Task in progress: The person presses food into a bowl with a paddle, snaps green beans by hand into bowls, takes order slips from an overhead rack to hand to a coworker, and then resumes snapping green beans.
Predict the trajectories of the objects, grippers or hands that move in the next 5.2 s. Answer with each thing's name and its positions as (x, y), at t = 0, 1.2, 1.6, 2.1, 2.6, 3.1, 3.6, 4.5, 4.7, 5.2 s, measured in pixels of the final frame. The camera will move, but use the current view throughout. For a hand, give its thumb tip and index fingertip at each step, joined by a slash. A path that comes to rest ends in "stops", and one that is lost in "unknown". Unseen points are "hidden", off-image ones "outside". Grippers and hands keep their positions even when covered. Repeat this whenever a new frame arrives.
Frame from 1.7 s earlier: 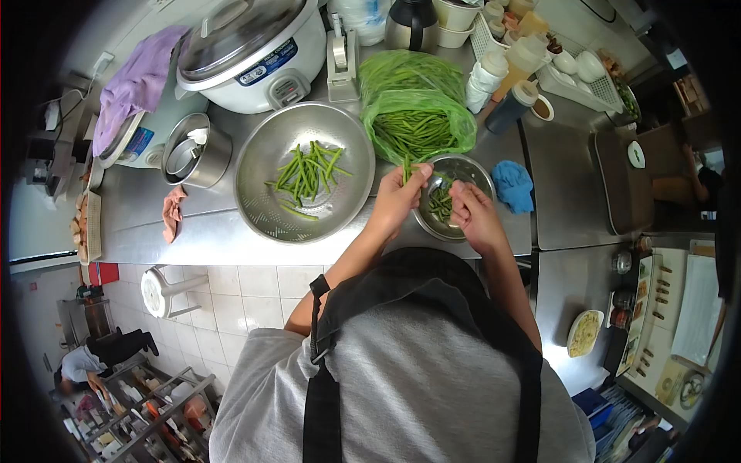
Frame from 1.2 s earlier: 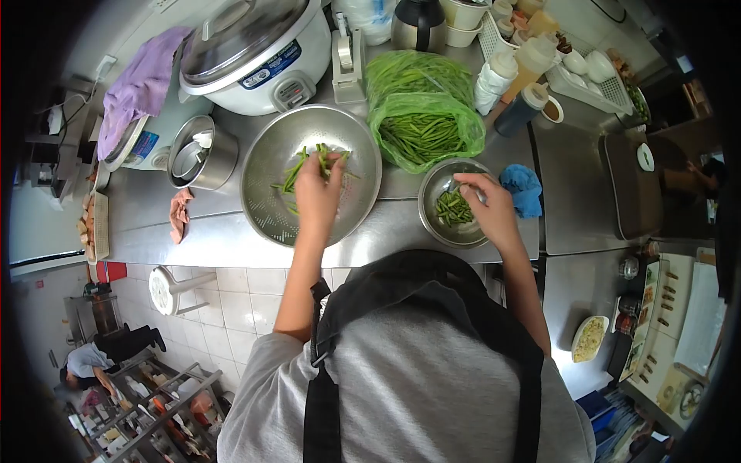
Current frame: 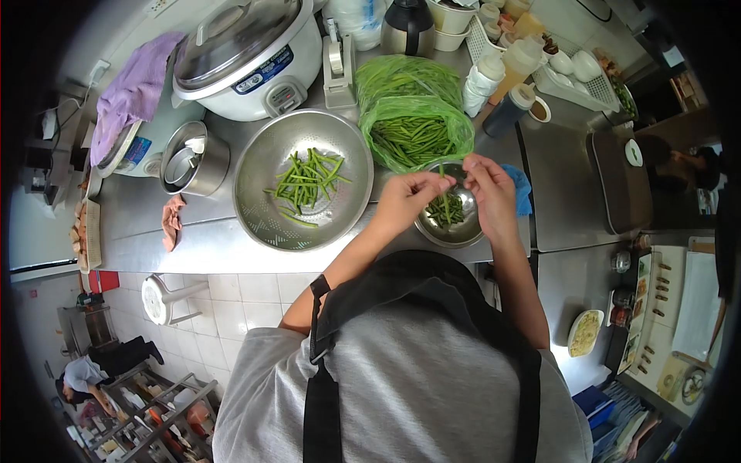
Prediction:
green bean: hidden hidden (415, 136) (457, 129) (446, 171) (437, 182) (440, 188) hidden hidden hidden
left hand: (444, 186)/(448, 184) (326, 178)/(309, 153) (402, 154)/(390, 124) (445, 132)/(454, 119) (438, 180)/(435, 172) (435, 164)/(438, 164) (440, 191)/(439, 179) (405, 162)/(406, 155) (419, 151)/(413, 143) (441, 181)/(442, 174)
right hand: (472, 164)/(466, 156) (425, 154)/(416, 143) (422, 138)/(424, 129) (459, 139)/(460, 140) (453, 174)/(450, 173) (447, 181)/(432, 190) (456, 171)/(443, 181) (479, 199)/(484, 180) (474, 180)/(481, 169) (459, 173)/(458, 190)

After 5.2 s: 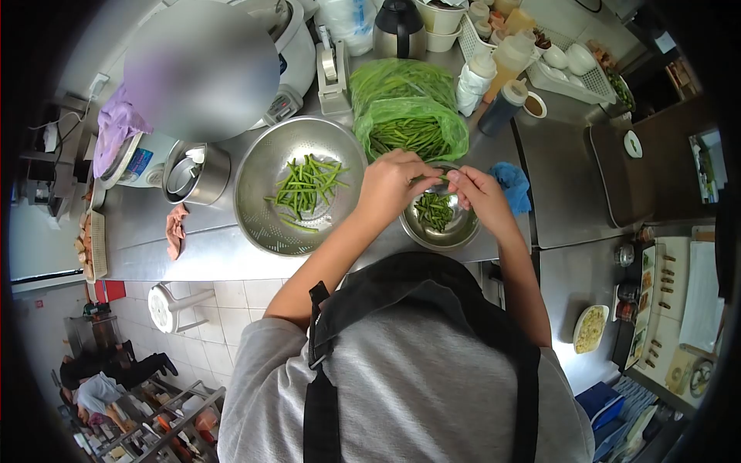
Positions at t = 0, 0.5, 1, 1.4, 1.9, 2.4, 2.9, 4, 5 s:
green bean: (443, 177) (422, 178) (423, 191) (433, 187) (409, 129) hidden hidden hidden hidden
green bean: hidden hidden hidden hidden hidden hidden (396, 146) (387, 156) (365, 170)
left hand: (434, 182)/(435, 174) (416, 151)/(409, 150) (398, 197)/(405, 172) (429, 192)/(437, 184) (415, 141)/(414, 138) (397, 142)/(393, 135) (387, 163)/(374, 157) (421, 169)/(388, 179) (384, 174)/(352, 187)
right hand: (452, 173)/(452, 190) (442, 192)/(423, 190) (450, 186)/(445, 204) (457, 174)/(450, 192) (442, 209)/(438, 207) (455, 178)/(458, 160) (437, 169)/(441, 170) (474, 165)/(462, 165) (397, 200)/(393, 205)

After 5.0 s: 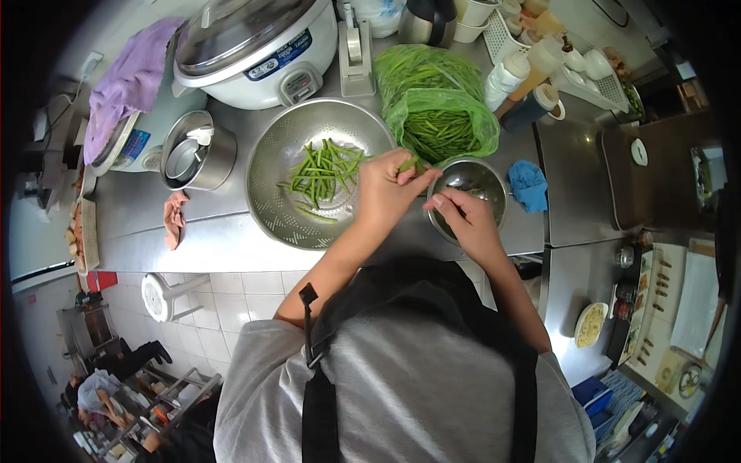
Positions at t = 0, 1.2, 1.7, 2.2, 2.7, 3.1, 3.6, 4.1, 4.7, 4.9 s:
white order slip: hidden hidden (655, 103) (585, 181) (444, 359) (306, 421) outside outside outside hidden
white order slip: hidden hidden (633, 92) (557, 113) (405, 292) (266, 401) outside outside outside outside
left hand: (428, 171)/(395, 182) (369, 129)/(369, 117) (640, 124)/(625, 119) (558, 164)/(553, 181) (438, 299)/(454, 305) (308, 398)/(324, 387) (240, 456)/(239, 452) outside outside unknown

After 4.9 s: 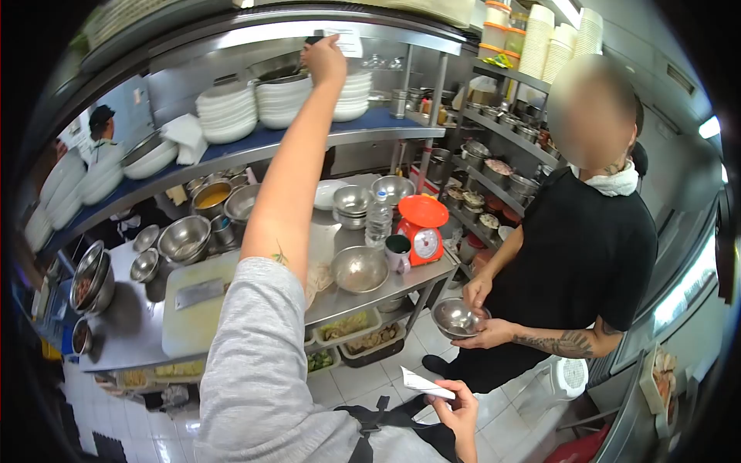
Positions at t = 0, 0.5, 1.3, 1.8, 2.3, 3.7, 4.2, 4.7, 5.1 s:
white order slip: (343, 43) (364, 33) hidden hidden hidden hidden hidden hidden hidden
white order slip: (426, 384) (476, 384) (606, 428) (620, 349) (622, 270) (573, 108) hidden hidden hidden
left hand: (334, 44)/(340, 37) (462, 261)/(460, 226) (600, 426)/(606, 415) (614, 340)/(617, 342) (581, 268)/(578, 269) (538, 239)/(535, 243) unknown
right hand: (431, 397)/(436, 385) (478, 395)/(484, 386) (602, 438)/(606, 432) (617, 365)/(617, 361) (623, 279)/(623, 277) (580, 120)/(576, 117) unknown

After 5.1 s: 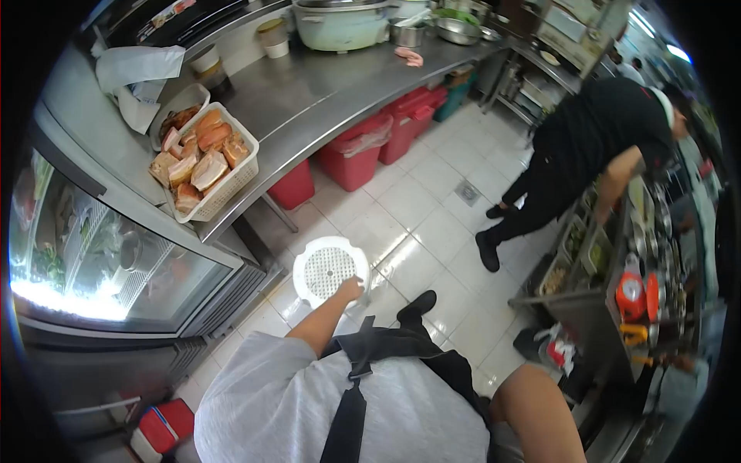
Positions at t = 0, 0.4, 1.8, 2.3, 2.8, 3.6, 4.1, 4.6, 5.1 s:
small steel bowl: (489, 34) (489, 34) (489, 34) (489, 34) (481, 15) (486, 35) stops
white plastic stool: (330, 272) (330, 266) hidden hidden (455, 77) stops
left hand: (363, 288)/(362, 283) (370, 242)/(365, 243) (491, 28)/(492, 28) (481, 20)/(480, 18) (480, 16)/(472, 13) (472, 20)/(468, 20) (479, 14)/(476, 15) (479, 17)/(477, 14) (469, 13)/(467, 12)

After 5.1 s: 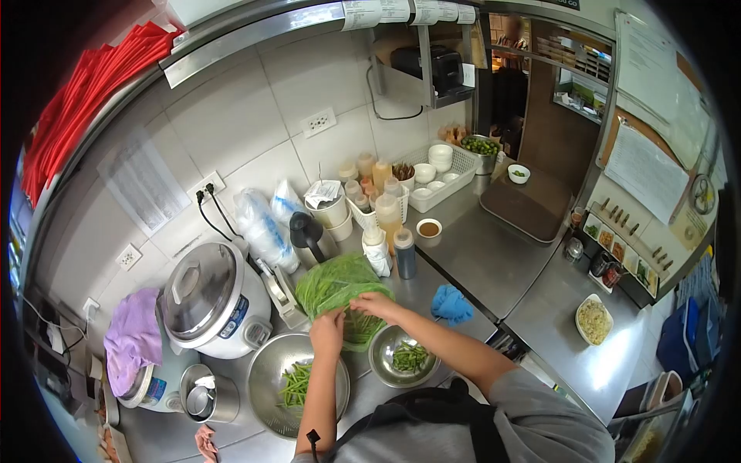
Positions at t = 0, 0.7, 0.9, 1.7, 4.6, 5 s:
green bean: hidden (351, 348) (355, 346) (358, 342) hidden (425, 336)
left hand: (343, 316)/(341, 310) (348, 340)/(345, 336) (348, 338)/(346, 333) (358, 343)/(355, 337) unknown
right hand: (350, 301)/(353, 310) (353, 325)/(354, 336) (362, 337)/(366, 347) (381, 350)/(384, 362) unknown

